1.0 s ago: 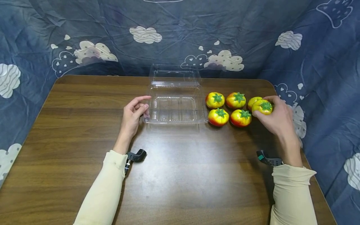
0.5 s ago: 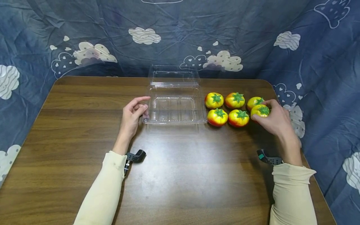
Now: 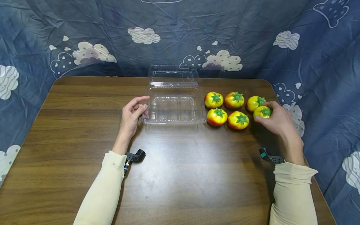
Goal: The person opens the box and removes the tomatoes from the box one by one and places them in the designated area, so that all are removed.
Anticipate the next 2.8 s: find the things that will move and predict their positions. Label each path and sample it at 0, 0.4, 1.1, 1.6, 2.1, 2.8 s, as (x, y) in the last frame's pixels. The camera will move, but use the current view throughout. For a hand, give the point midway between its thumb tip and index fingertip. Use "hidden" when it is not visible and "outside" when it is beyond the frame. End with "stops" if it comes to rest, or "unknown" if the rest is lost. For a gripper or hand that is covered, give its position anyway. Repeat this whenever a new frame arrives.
right hand: (263, 111) (261, 114) (259, 113) (263, 109) (269, 101) (247, 96)

